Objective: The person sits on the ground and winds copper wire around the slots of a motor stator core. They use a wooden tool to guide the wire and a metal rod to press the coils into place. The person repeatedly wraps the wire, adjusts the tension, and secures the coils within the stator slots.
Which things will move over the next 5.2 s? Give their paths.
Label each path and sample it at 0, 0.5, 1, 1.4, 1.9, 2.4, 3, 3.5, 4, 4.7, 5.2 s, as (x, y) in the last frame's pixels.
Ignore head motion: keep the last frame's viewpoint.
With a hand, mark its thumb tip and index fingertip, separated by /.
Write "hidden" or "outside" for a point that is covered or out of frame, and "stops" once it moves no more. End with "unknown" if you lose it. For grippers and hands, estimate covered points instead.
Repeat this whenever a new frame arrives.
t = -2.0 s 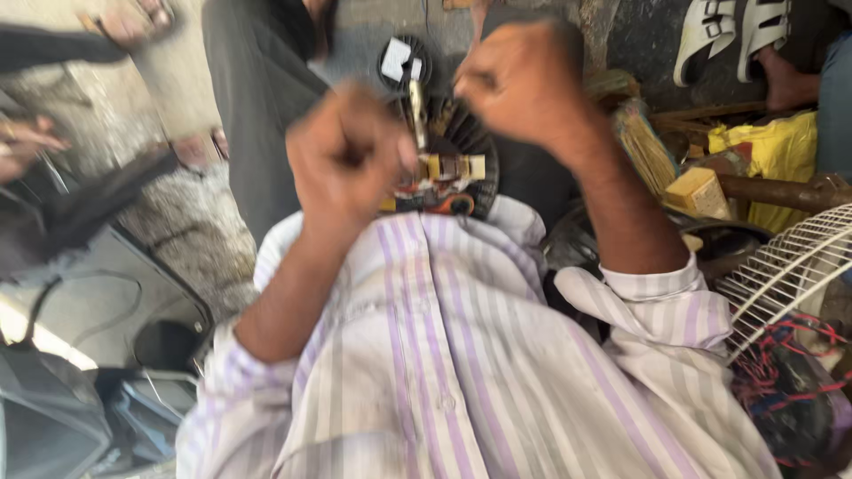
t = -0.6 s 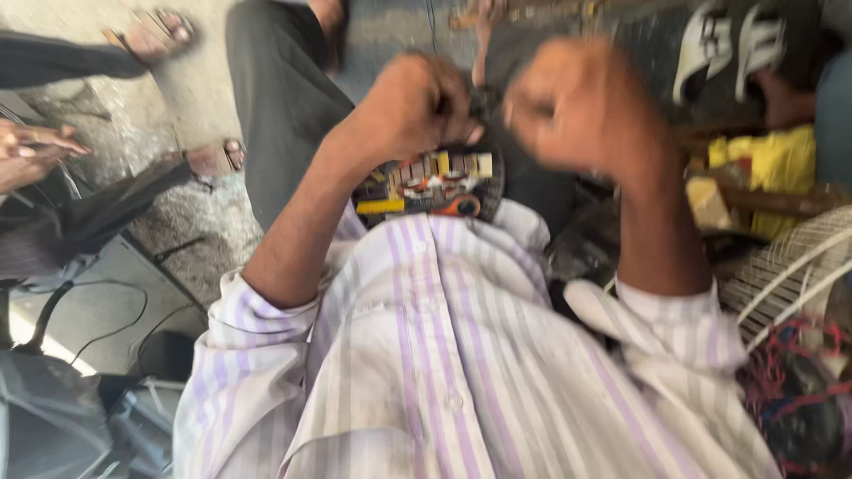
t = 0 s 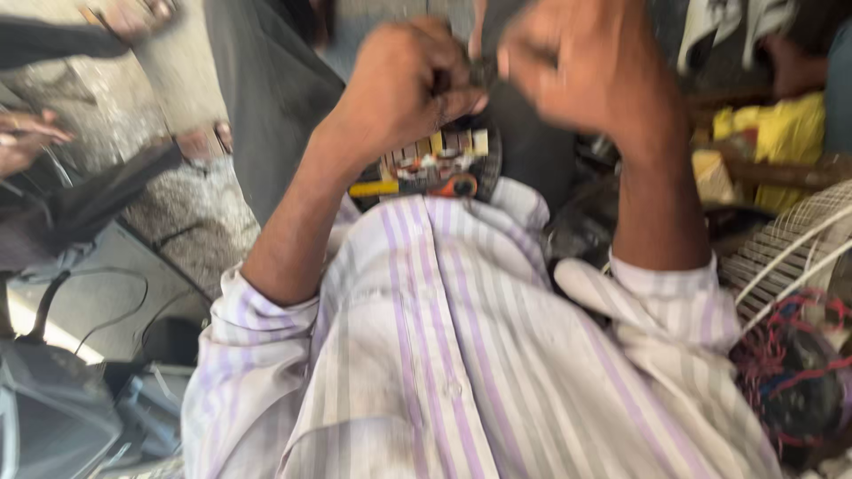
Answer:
left hand: (480, 109)/(460, 95) (434, 128)/(419, 127) (429, 198)/(414, 208) (456, 109)/(460, 97) (475, 108)/(444, 100) (430, 147)/(417, 147) (437, 170)/(433, 165) (435, 206)/(417, 209) (455, 120)/(444, 105) (432, 188)/(425, 179) (473, 116)/(464, 99)
right hand: (489, 83)/(491, 77) (471, 69)/(475, 58) (451, 142)/(455, 134) (472, 208)/(478, 200) (496, 78)/(493, 74) (462, 82)/(465, 75) (467, 83)/(469, 78) (477, 171)/(478, 168) (481, 204)/(495, 205) (477, 223)/(488, 227) (494, 211)/(488, 204)

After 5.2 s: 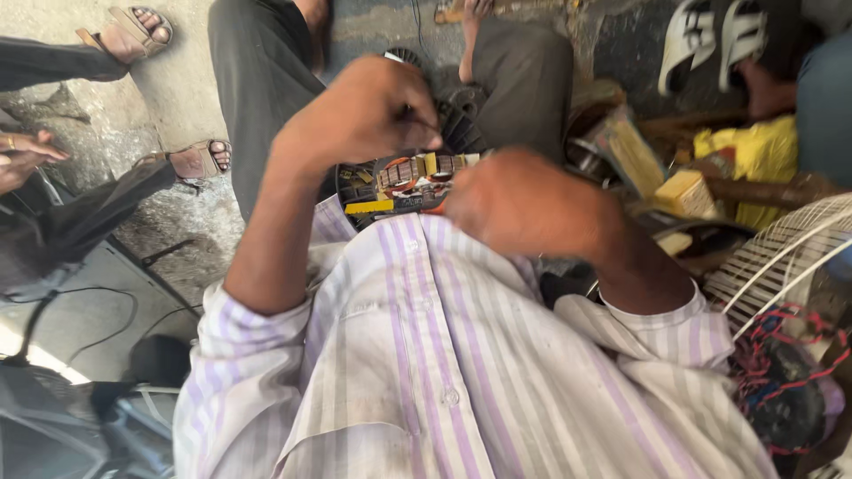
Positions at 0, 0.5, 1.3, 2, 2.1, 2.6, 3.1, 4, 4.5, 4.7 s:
left hand: (453, 134)/(444, 118) (462, 140)/(439, 125) (434, 127)/(423, 117) (429, 159)/(423, 149) (424, 234)/(427, 226) (407, 146)/(391, 150) (429, 216)/(406, 225) (445, 129)/(429, 117) (413, 160)/(399, 164) (464, 139)/(448, 125)
right hand: (477, 224)/(471, 218) (463, 118)/(472, 112) (457, 242)/(475, 237) (454, 246)/(466, 240) (477, 223)/(481, 216) (431, 93)/(442, 86) (439, 159)/(442, 152) (466, 102)/(479, 103) (436, 106)/(441, 97) (473, 161)/(480, 152)

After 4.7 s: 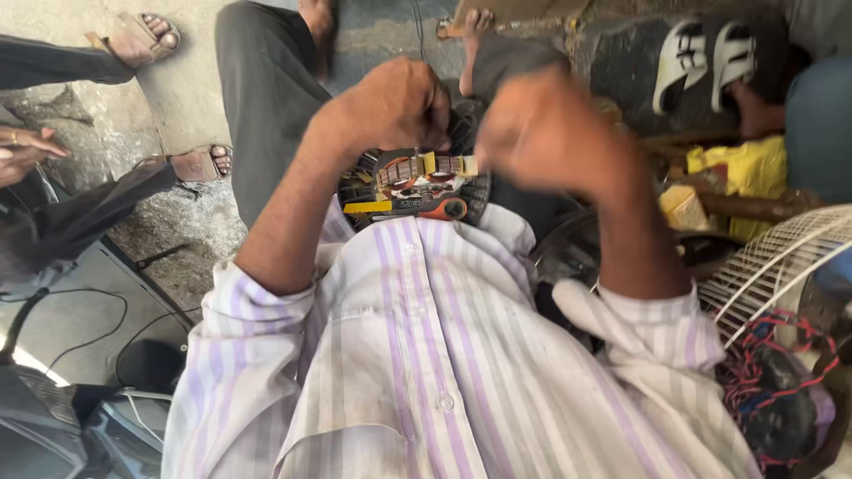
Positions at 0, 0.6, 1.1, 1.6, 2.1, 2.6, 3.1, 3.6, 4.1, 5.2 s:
left hand: (469, 132)/(453, 118) (460, 128)/(436, 114) (435, 130)/(420, 124) (423, 180)/(411, 180) (410, 225)/(404, 220) (440, 125)/(433, 122) (456, 128)/(441, 111) (447, 109)/(421, 104) (440, 208)/(451, 194) (450, 212)/(450, 203)
right hand: (477, 154)/(484, 145) (466, 145)/(475, 139) (458, 76)/(464, 72) (439, 114)/(439, 106) (445, 192)/(453, 186) (467, 232)/(484, 226) (468, 149)/(478, 143) (450, 75)/(452, 73) (502, 191)/(489, 183) (511, 195)/(512, 182)

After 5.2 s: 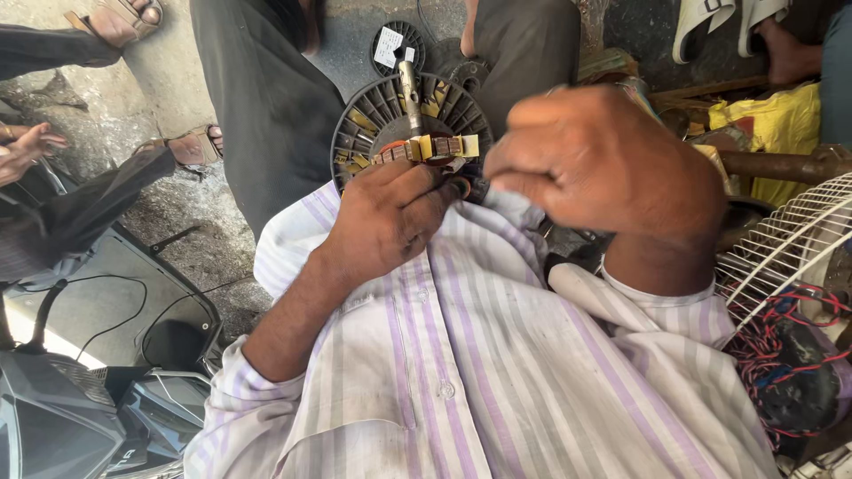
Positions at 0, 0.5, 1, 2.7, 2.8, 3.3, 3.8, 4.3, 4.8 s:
motor stator with copper coils and metal shaft: (421, 150) (428, 147) (420, 162) (419, 138) (419, 138) (419, 138) (403, 136) (400, 167) (409, 163)
thin copper wire strand: hidden hidden hidden (469, 37) (467, 38) (455, 42) (445, 45) hidden hidden
left hand: (449, 205)/(449, 196) (413, 129)/(402, 131) (429, 194)/(420, 190) (426, 76)/(404, 71) (419, 84)/(407, 77) (438, 165)/(425, 163) (401, 164)/(380, 107) (389, 162)/(368, 102) (396, 174)/(352, 92)
right hand: (514, 187)/(516, 173) (447, 65)/(457, 53) (428, 150)/(429, 133) (497, 48)/(501, 48) (488, 97)/(498, 91) (474, 230)/(475, 225) (456, 43)/(462, 43) (453, 147)/(421, 136) (480, 153)/(468, 139)

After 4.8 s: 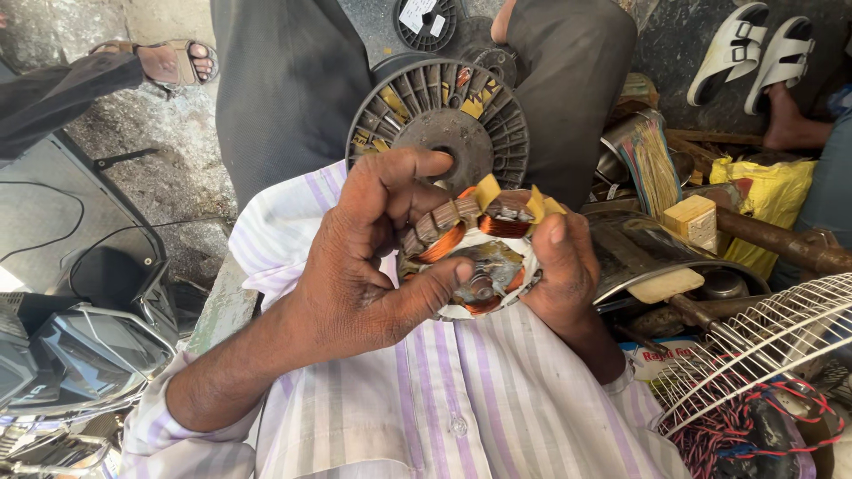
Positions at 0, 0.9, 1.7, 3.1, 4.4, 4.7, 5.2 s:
motor stator with copper coils and metal shaft: (473, 250) (500, 236) (534, 280) (525, 226) (489, 188) (495, 181) (483, 184)
left hand: (465, 274)/(438, 173) (472, 276)/(453, 171) (501, 321)/(515, 261) (496, 272)/(511, 213) (475, 227)/(502, 190) (498, 213)/(506, 191) (520, 146)/(510, 126)
right hand: (540, 237)/(519, 203) (585, 240)/(533, 186) (546, 321)/(556, 244) (523, 262)/(539, 206) (515, 173)/(491, 157) (506, 140)/(512, 131) (548, 204)/(572, 196)

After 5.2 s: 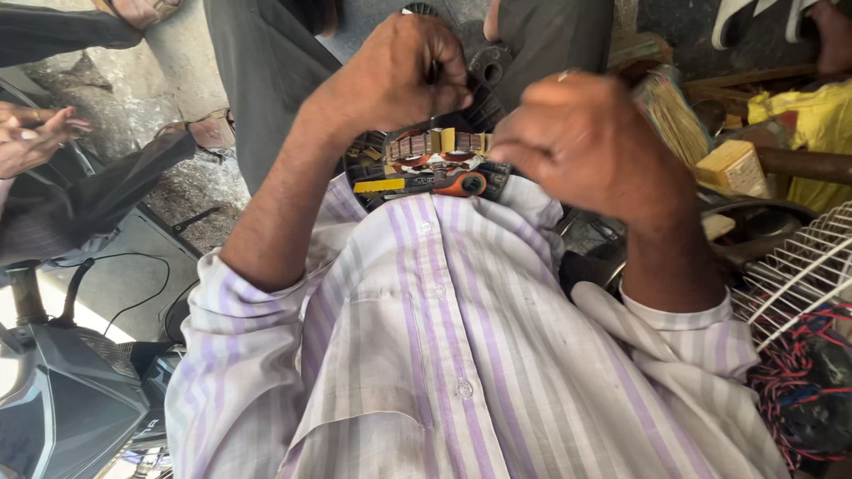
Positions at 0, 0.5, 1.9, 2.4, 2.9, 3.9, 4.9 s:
motor stator with copper coils and metal shaft: (434, 144) (434, 144) (433, 139) (431, 130) (428, 128) (437, 133) (413, 141)
left hand: (465, 99)/(451, 82) (458, 86)/(454, 73) (438, 163)/(401, 95) (437, 143)/(440, 57) (447, 154)/(458, 75) (436, 152)/(426, 138) (448, 96)/(419, 85)
right hand: (490, 141)/(510, 127) (460, 218)/(478, 210) (479, 143)/(479, 113) (464, 136)/(464, 98) (458, 149)/(461, 119) (465, 144)/(484, 116) (447, 91)/(465, 77)

